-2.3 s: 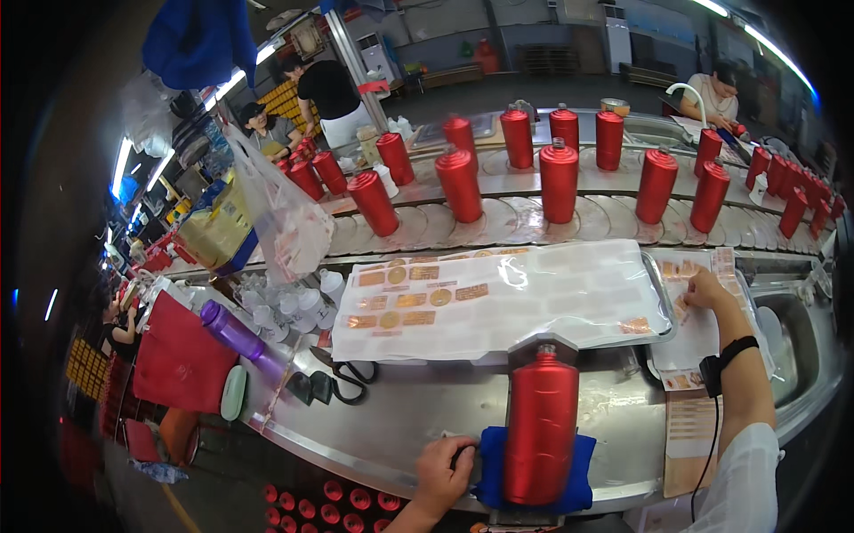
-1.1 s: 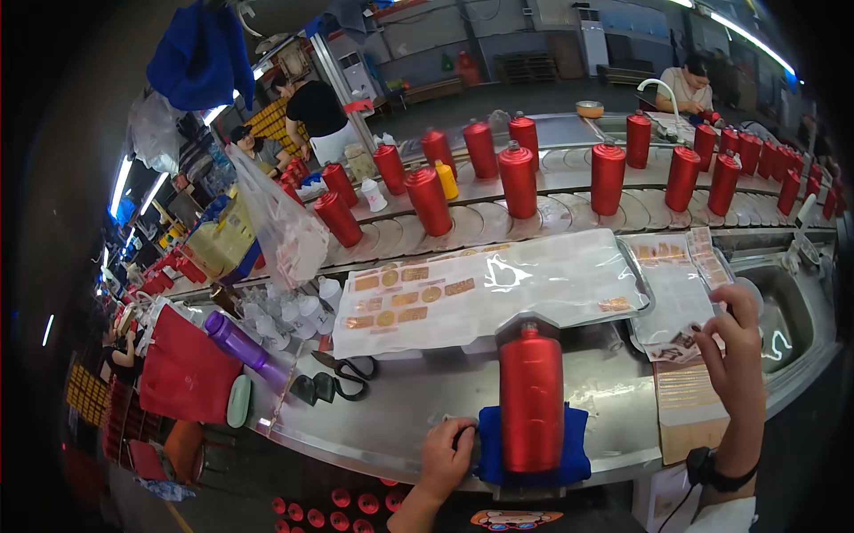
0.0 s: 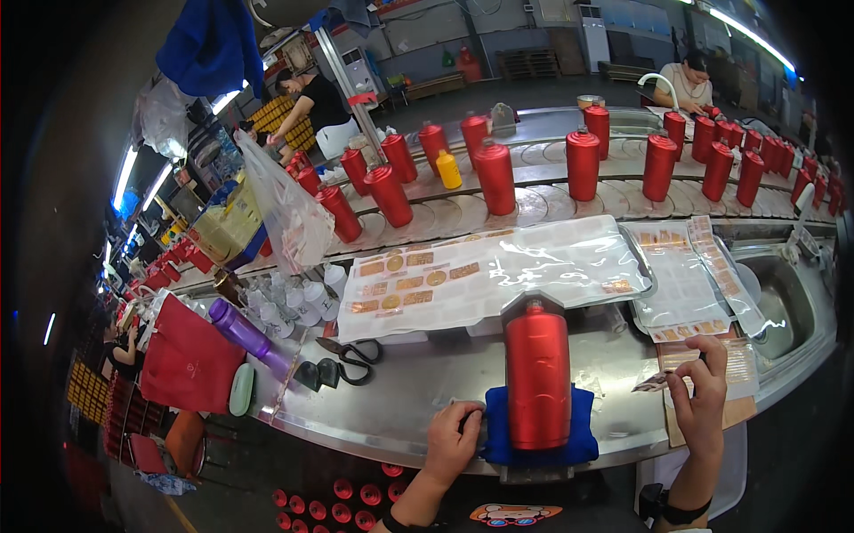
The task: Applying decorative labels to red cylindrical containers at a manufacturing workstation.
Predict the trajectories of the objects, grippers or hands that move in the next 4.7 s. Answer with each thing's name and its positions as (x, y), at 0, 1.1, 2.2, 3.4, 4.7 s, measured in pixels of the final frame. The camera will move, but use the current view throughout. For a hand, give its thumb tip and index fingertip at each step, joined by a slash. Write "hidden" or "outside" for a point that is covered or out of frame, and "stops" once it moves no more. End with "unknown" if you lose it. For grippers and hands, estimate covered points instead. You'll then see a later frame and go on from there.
gold character decal label: (653, 382) (650, 383) hidden (648, 368) (634, 376)
left hand: (478, 414)/(478, 409) (478, 414)/(478, 409) (478, 415)/(479, 410) (372, 326)/(374, 313) (295, 360)/(272, 317)

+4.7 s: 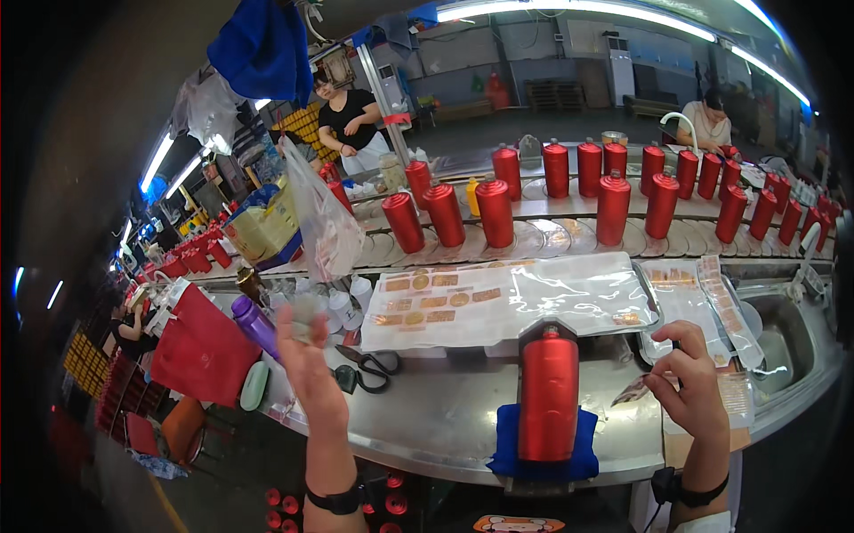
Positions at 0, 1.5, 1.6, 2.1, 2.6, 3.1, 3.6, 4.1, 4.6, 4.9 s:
gold character decal label: (631, 390) (577, 391) (574, 397) (572, 387) (576, 395) (566, 369) (544, 377) (544, 372) stops
left hand: (326, 354)/(305, 314) (550, 456)/(516, 389) (550, 457)/(516, 391) (549, 454)/(517, 390) (547, 457)/(515, 393) (519, 443)/(500, 370) (545, 390)/(514, 350) (543, 385)/(516, 347) (539, 383)/(515, 345) (537, 380)/(513, 344)
right hand: (647, 381)/(661, 376) (591, 390)/(606, 379) (588, 393)/(605, 383) (585, 385)/(598, 376) (590, 390)/(602, 382) (582, 351)/(592, 347) (550, 350)/(560, 344) (550, 345)/(560, 339) (562, 336)/(569, 325) (560, 377)/(568, 348)

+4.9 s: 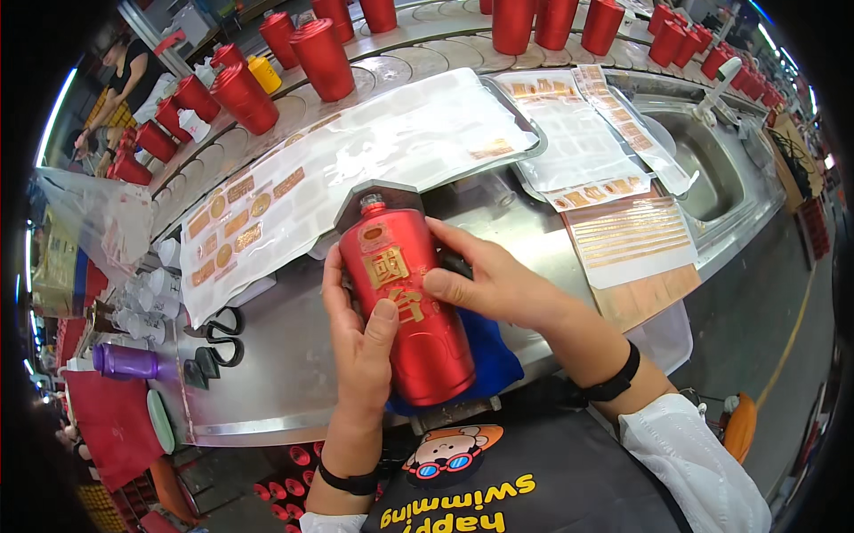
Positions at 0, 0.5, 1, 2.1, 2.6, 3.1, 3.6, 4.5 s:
gold character decal label: (391, 274) (390, 277) (389, 276) (407, 266) (405, 268) (410, 264) (412, 251) (394, 259)
red cylindrical bottle: (407, 304) (406, 305) (404, 308) (413, 298) (414, 301) (417, 298) (420, 289) (404, 291)
left hand: (388, 300)/(343, 246) (370, 282)/(340, 240) (375, 282)/(340, 238) (411, 286)/(348, 240) (384, 299)/(347, 246) (378, 296)/(352, 247) (371, 285)/(355, 239) (344, 292)/(341, 239)
right hand: (422, 281)/(426, 220) (421, 269)/(418, 227) (421, 271)/(418, 228) (430, 279)/(425, 221) (433, 282)/(428, 223) (452, 270)/(440, 225) (452, 254)/(437, 222) (435, 232)/(426, 206)

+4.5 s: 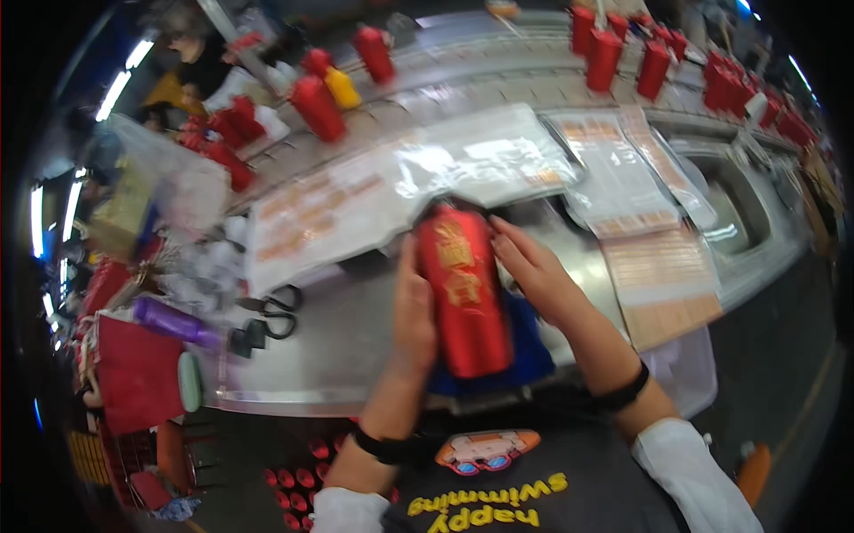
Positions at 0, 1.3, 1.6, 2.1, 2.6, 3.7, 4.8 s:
left hand: (414, 280)/(414, 240) (464, 284)/(416, 239) (456, 271)/(419, 236) (459, 269)/(422, 234) (448, 257)/(423, 227) (455, 268)/(423, 234) (442, 260)/(427, 230)
right hand: (495, 243)/(488, 224) (459, 267)/(484, 216) (462, 263)/(481, 221) (466, 265)/(477, 218) (488, 248)/(475, 201) (463, 238)/(465, 223) (463, 257)/(475, 208)

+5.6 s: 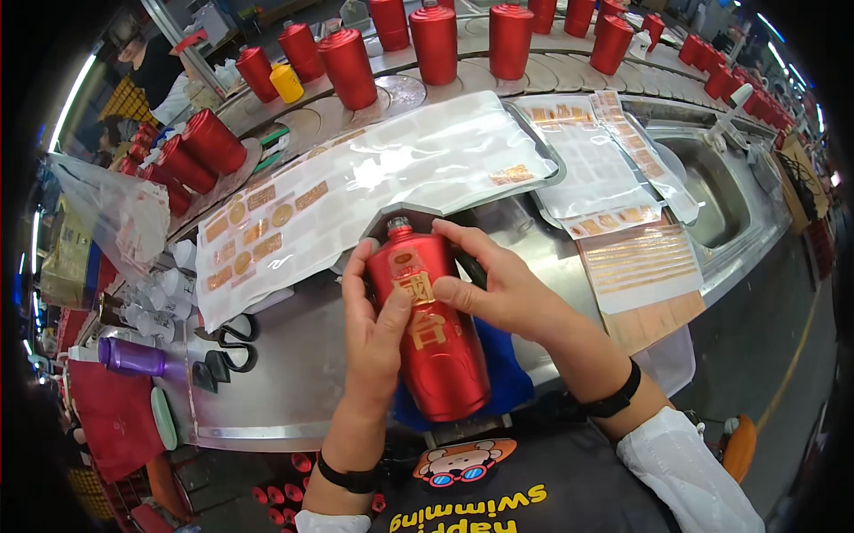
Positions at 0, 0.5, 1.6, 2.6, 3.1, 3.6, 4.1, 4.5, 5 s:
green squeegee scraper: hidden hidden hidden (475, 296) (510, 273) (493, 275) (483, 243) (493, 262) (491, 255)
left hand: (400, 288)/(376, 245) (413, 279)/(379, 242) (400, 318)/(363, 260) (415, 307)/(358, 253) (482, 409)/(447, 305) (437, 397)/(407, 337) (444, 346)/(417, 288) (417, 286)/(381, 244) (397, 282)/(378, 243)
right hand: (436, 281)/(438, 227) (446, 283)/(446, 231) (441, 325)/(451, 242) (444, 313)/(448, 248) (494, 284)/(486, 243) (487, 282)/(480, 247) (477, 241)/(472, 205) (487, 258)/(482, 226) (486, 252)/(481, 219)

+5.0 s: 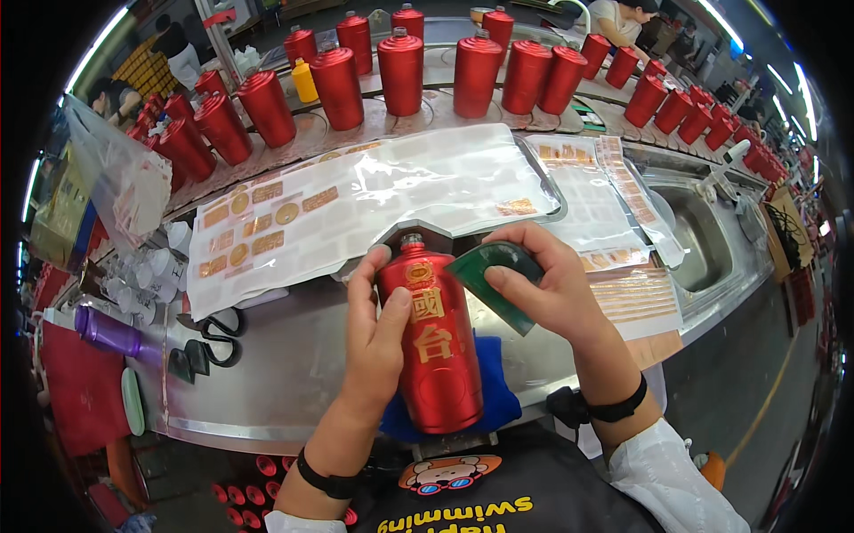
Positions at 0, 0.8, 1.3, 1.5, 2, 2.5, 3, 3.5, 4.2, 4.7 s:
red cylindrical bottle: (431, 341) (434, 343) (434, 343) (434, 343) (434, 343) (434, 343) (423, 336) (418, 334) (450, 338) (450, 338)
green squeegee scraper: (495, 278) (474, 220) (437, 266) (415, 255) (423, 271) (481, 306) (443, 323) (493, 238) hidden hidden
left hand: (402, 294)/(385, 254) (446, 343)/(446, 291) (394, 322)/(374, 272) (396, 340)/(368, 289) (378, 352)/(351, 304) (436, 377)/(419, 287) (452, 427)/(415, 363) (450, 416)/(382, 348) (201, 268)/(186, 271) (201, 266)/(197, 278)
right hand: (491, 275)/(489, 244) (465, 219)/(465, 195) (435, 252)/(424, 227) (418, 245)/(406, 223) (446, 323)/(437, 310) (482, 293)/(480, 282) (466, 336)/(467, 327) (495, 252)/(484, 220) (509, 201)/(487, 191) (513, 216)/(490, 204)

